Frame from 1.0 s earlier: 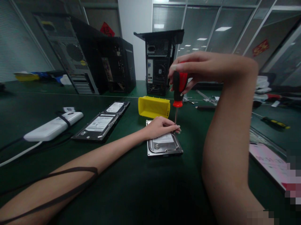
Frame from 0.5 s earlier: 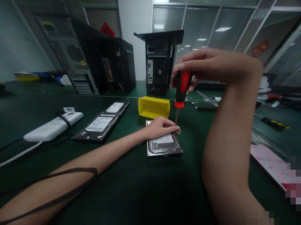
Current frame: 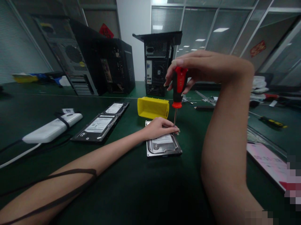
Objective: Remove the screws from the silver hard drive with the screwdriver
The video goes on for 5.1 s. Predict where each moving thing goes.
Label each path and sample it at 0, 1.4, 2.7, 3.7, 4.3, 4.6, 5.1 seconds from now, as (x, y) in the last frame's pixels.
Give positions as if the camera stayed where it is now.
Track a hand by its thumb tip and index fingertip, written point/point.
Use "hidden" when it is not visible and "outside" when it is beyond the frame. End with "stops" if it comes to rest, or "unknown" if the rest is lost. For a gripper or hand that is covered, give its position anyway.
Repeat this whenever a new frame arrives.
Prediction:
left hand: (179, 131)/(180, 134) (177, 115)/(179, 132) stops
right hand: (172, 66)/(167, 81) (173, 60)/(174, 80) (176, 80)/(168, 80) (176, 84)/(174, 82) (173, 84)/(175, 84) (172, 85)/(176, 84) (174, 78)/(168, 78)

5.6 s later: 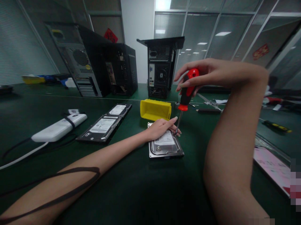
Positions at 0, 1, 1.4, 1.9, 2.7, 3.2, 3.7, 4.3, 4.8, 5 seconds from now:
right hand: (182, 87)/(174, 82) (185, 85)/(176, 84) (185, 83)/(173, 79) (178, 82)/(179, 85) (180, 74)/(175, 82) (180, 71)/(174, 83) (182, 76)/(169, 77) (179, 77)/(176, 82) (182, 69)/(174, 82) (183, 69)/(174, 82)

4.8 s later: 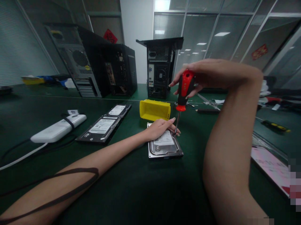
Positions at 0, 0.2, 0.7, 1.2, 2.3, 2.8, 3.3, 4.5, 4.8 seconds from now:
left hand: (176, 118)/(180, 134) (176, 119)/(180, 134) (176, 118)/(180, 134) (177, 118)/(180, 134) (180, 134)/(181, 136) stops
right hand: (180, 70)/(173, 82) (181, 69)/(173, 82) (179, 73)/(171, 77) (175, 72)/(176, 85) (175, 88)/(172, 85) (174, 87)/(173, 85) (173, 76)/(168, 82) (176, 85)/(174, 86) (177, 86)/(175, 87)

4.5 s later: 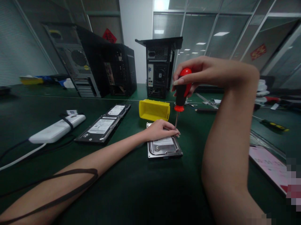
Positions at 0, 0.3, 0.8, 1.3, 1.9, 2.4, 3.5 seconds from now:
right hand: (175, 85)/(173, 86) (176, 86)/(174, 87) (178, 73)/(171, 84) (176, 76)/(166, 79) (176, 75)/(175, 85) (179, 89)/(173, 85) (178, 72)/(173, 83)

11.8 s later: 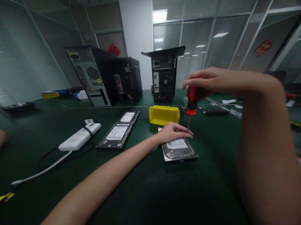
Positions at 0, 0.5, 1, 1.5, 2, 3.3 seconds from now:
right hand: (181, 87)/(181, 91) (187, 95)/(181, 89) (186, 94)/(189, 94) (186, 80)/(188, 90) (185, 87)/(187, 92) (181, 85)/(187, 93)

